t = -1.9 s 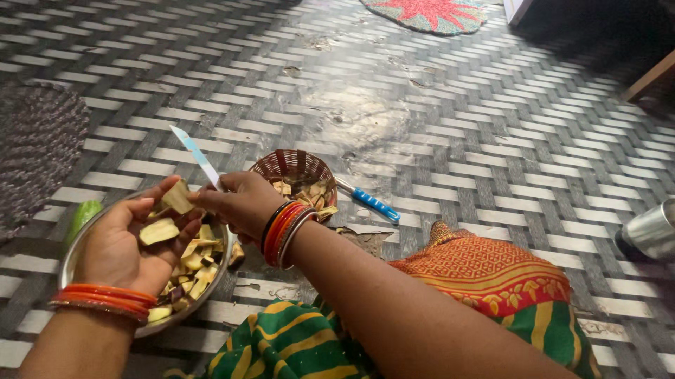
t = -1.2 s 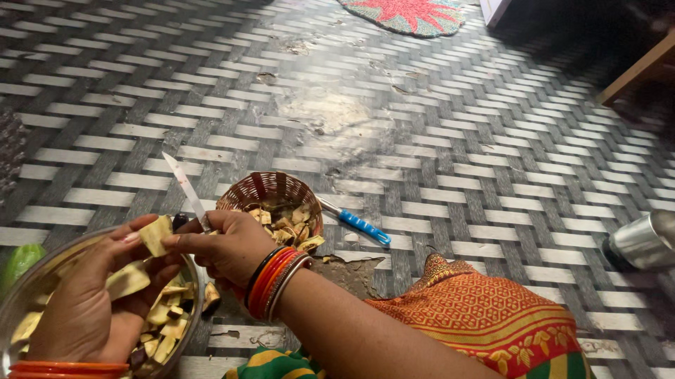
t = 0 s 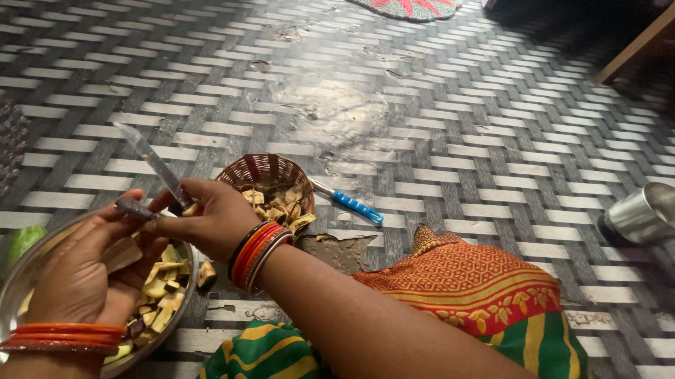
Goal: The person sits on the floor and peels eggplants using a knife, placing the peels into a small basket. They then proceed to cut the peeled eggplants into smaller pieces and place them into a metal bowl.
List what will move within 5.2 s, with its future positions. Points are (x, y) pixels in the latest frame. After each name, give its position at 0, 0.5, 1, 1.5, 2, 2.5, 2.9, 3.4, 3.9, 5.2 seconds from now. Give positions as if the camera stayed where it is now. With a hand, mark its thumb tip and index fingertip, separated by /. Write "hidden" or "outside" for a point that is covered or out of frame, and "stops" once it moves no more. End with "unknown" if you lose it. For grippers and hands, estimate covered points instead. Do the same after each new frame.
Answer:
small kitchen knife: (167, 177) (165, 174) (185, 162) (179, 170) (151, 195) (159, 178) (161, 168) (168, 166) (174, 161) (156, 177)
eggplant piece: (135, 208) (136, 209) (153, 210) (150, 216) (120, 206) (106, 222) (124, 246) (127, 250) (135, 247) (104, 260)
eggplant piece: (121, 255) (123, 252) (126, 257) (126, 259) (135, 241) (137, 233) (142, 213) (145, 203) (147, 209) (124, 218)
left hand: (124, 219)/(137, 204) (124, 216)/(133, 210) (131, 211)/(143, 209) (136, 217)/(148, 215) (103, 215)/(116, 188) (75, 223)/(100, 195) (102, 203)/(132, 212) (129, 214)/(139, 210) (129, 211)/(138, 199) (107, 214)/(121, 225)
right hand: (149, 231)/(148, 213) (147, 220)/(151, 213) (165, 193)/(172, 207) (156, 202)/(168, 209) (139, 244)/(156, 233) (137, 234)/(146, 222) (147, 222)/(147, 202) (149, 215)/(150, 199) (156, 204)/(157, 195) (142, 194)/(154, 227)

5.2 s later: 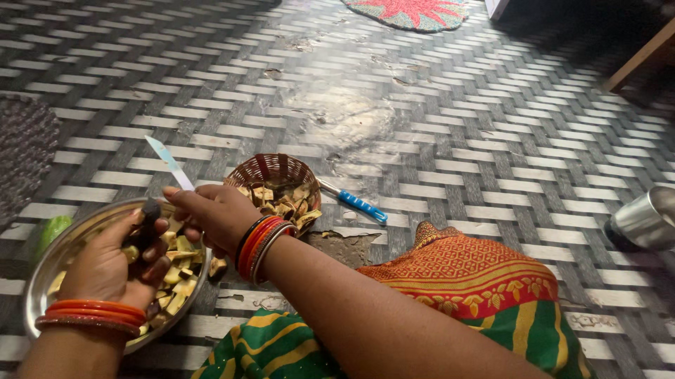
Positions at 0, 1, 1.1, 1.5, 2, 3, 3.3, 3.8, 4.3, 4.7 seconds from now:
small kitchen knife: (179, 176) (30, 268) (25, 267) (9, 268) (32, 262) (67, 246) (69, 252) (25, 262) (28, 269) (60, 256)
eggplant piece: (132, 252) hidden hidden hidden (26, 305) hidden hidden hidden hidden (31, 305)
eggplant piece: (150, 214) (32, 285) (22, 281) (20, 278) (17, 274) (58, 261) (58, 261) (45, 259) (35, 265) (27, 271)
left hand: (135, 210)/(147, 220) (12, 273)/(23, 297) (8, 276)/(7, 297) outside/(5, 264) (2, 258)/(19, 261) (51, 243)/(62, 258) (49, 249)/(56, 261) (32, 262)/(41, 261) (14, 262)/(35, 252) (19, 255)/(39, 257)
right hand: (167, 190)/(177, 222) outside/(111, 306) outside/(97, 308) outside/(42, 298) (30, 279)/(83, 299) (35, 296)/(118, 290) (38, 285)/(106, 294) (31, 287)/(73, 308) (37, 284)/(90, 311) (42, 271)/(97, 298)

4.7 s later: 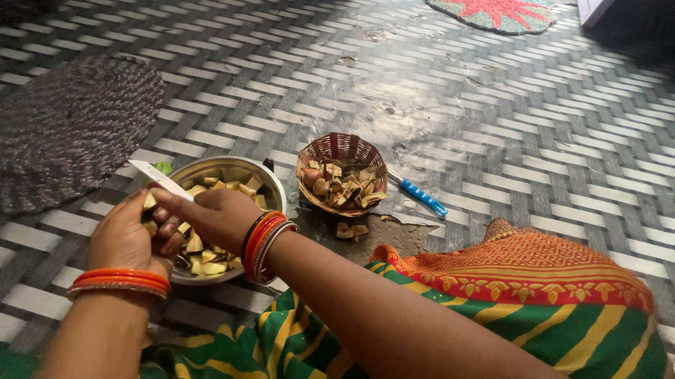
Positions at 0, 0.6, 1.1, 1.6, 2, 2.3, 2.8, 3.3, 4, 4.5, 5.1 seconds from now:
small kitchen knife: (177, 191) (178, 184) (172, 185) (191, 184) (191, 190) (189, 189) (191, 179) (173, 183) (169, 187) (180, 186) (180, 189)
eggplant piece: (150, 200) (164, 194) (161, 193) (179, 192) (171, 194) (166, 194) (187, 193) (185, 193) hidden hidden hidden
left hand: (147, 186)/(159, 191) (152, 185)/(159, 181) (153, 188)/(153, 171) (158, 182)/(161, 202) (164, 187)/(165, 188) (164, 186)/(164, 190) (183, 188)/(184, 189) (171, 186)/(173, 191) (167, 184)/(170, 206) (182, 205)/(188, 196) (187, 208)/(188, 204)
right hand: (168, 198)/(195, 233) (144, 215)/(201, 223) (152, 213)/(198, 220) (164, 214)/(210, 225) (164, 225)/(214, 219) (167, 221)/(215, 224) (178, 209)/(215, 203) (174, 208)/(209, 210) (173, 205)/(210, 225) (186, 190)/(218, 231) (184, 187)/(196, 226)

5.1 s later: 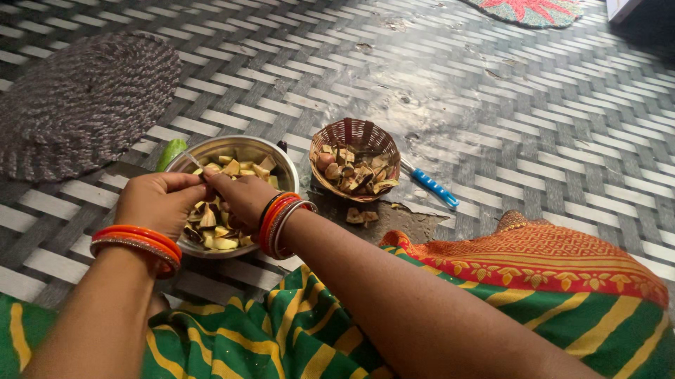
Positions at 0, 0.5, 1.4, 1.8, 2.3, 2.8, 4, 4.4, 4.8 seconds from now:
small kitchen knife: (202, 168) (205, 169) (206, 178) (202, 182) (212, 171) (215, 130) (195, 61) (195, 86) (214, 83)
eggplant piece: hidden hidden hidden hidden (181, 188) (181, 159) (128, 147) (154, 145) (180, 134)
left hand: (208, 187)/(209, 184) (207, 183)/(201, 179) (204, 190)/(198, 186) (190, 191)/(188, 185) (167, 180)/(184, 172) (167, 157)/(165, 137) (116, 175)/(135, 132) (138, 159)/(143, 119) (161, 148)/(152, 96)
right hand: (206, 167)/(216, 205) (211, 168)/(227, 208) (215, 173)/(231, 203) (212, 179)/(235, 213) (199, 178)/(215, 212) (194, 166)/(193, 162) (169, 173)/(174, 139) (173, 178)/(172, 140) (193, 166)/(194, 134)

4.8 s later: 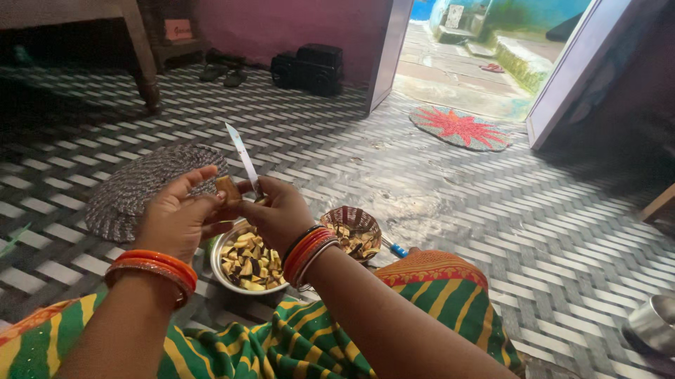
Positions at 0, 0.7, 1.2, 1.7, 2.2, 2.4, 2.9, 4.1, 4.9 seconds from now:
small kitchen knife: (249, 166) (254, 176) (248, 178) (243, 166) (238, 183) (243, 185) (241, 189) (233, 214) (236, 217)
eggplant piece: (227, 189) (238, 193) (233, 200) (232, 182) (231, 201) (237, 199) (230, 206) (225, 221) (231, 223)
left hand: (217, 195)/(217, 171) (237, 194)/(245, 187) (220, 195)/(236, 190) (218, 181)/(225, 179) (226, 200)/(237, 203) (232, 198)/(245, 202) (224, 199)/(234, 208) (217, 225)/(221, 222) (221, 225)/(227, 221)
right hand: (232, 205)/(232, 191) (246, 214)/(252, 197) (232, 219)/(236, 197) (222, 207)/(245, 187) (230, 222)/(244, 195) (233, 220)/(246, 189) (227, 221)/(244, 204) (219, 225)/(229, 229) (227, 228)/(248, 244)

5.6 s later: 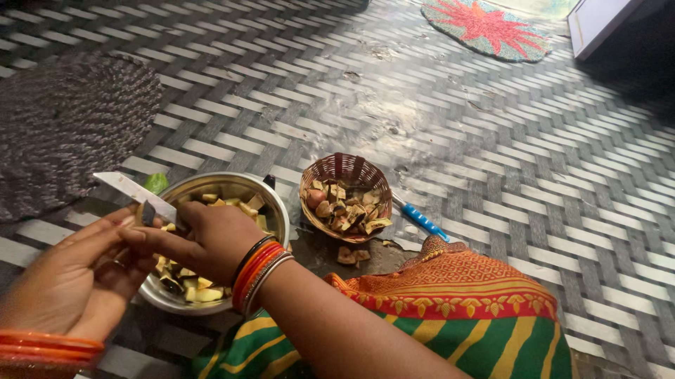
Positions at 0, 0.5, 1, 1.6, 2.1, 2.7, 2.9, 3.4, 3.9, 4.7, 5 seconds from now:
small kitchen knife: (160, 206) (171, 199) (164, 207) (153, 236) (155, 219) (168, 219) (169, 217) (164, 222) (152, 224) (164, 235) (192, 226)
eggplant piece: (146, 214) (149, 212) (151, 205) (136, 219) (141, 235) (149, 229) (153, 228) (157, 221) (150, 225) (135, 243) (156, 237)
left hand: (116, 222)/(137, 218) (123, 224)/(138, 208) (120, 219)/(138, 212) (116, 229)/(131, 220) (125, 236)/(141, 220) (133, 235)/(145, 217) (140, 233)/(150, 217) (133, 231)/(146, 227) (140, 233)/(157, 219) (128, 247)/(142, 228) (137, 253)/(148, 228)
right hand: (130, 240)/(186, 239) (141, 230)/(181, 231) (147, 225)/(185, 255) (150, 254)/(185, 272) (169, 219)/(184, 268) (132, 263)/(184, 254) (142, 257)/(194, 251) (148, 243)/(199, 257) (148, 242)/(183, 265) (175, 226)/(197, 274) (196, 218)/(210, 264)

